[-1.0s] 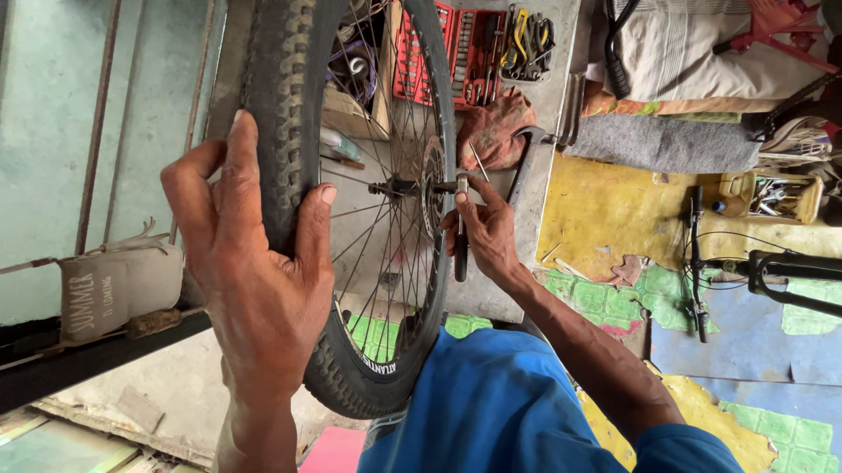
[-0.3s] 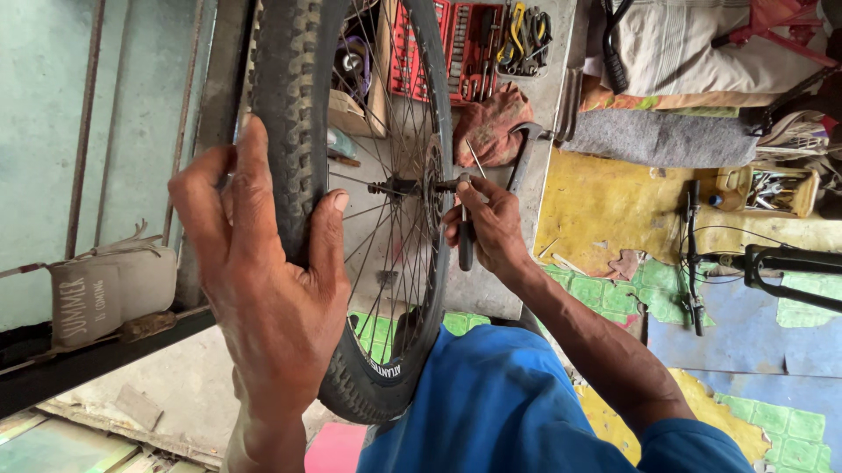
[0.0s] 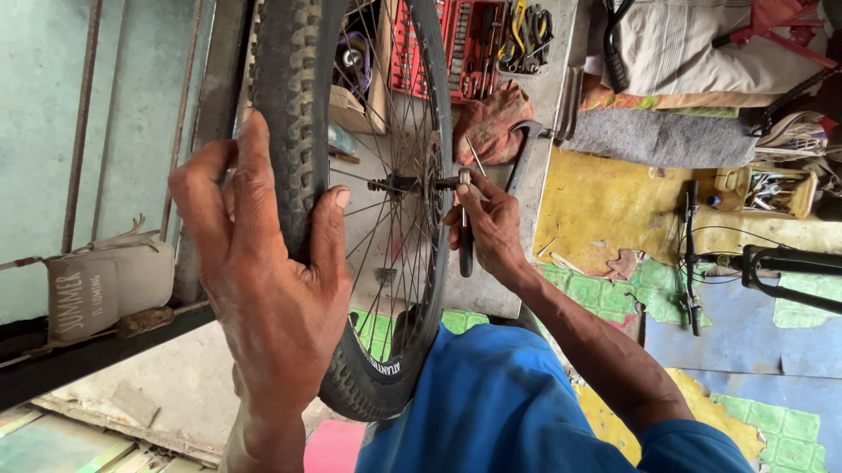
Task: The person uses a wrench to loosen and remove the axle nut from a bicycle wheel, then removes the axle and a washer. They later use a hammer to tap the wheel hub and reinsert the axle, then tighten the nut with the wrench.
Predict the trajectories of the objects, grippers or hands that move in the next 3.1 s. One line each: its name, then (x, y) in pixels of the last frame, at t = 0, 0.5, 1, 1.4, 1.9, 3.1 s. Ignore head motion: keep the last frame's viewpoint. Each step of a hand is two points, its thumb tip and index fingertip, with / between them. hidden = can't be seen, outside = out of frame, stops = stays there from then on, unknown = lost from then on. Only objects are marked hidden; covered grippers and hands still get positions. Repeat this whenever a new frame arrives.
bicycle wheel with knobby tire: (375, 184) (372, 184) (371, 186) (366, 192) (357, 188) (356, 188)
black-handled ratchet wrench: (464, 221) (463, 220) (462, 219) (467, 225) (477, 203) (476, 221)
left hand: (352, 195)/(259, 119) (345, 197)/(256, 126) (342, 199)/(255, 131) (345, 205)/(253, 138) (353, 208)/(258, 138) (359, 210)/(263, 138)
right hand: (463, 187)/(463, 171) (463, 198)/(462, 168) (463, 201)/(462, 168) (466, 190)/(462, 186) (472, 171)/(471, 183) (473, 179)/(475, 185)

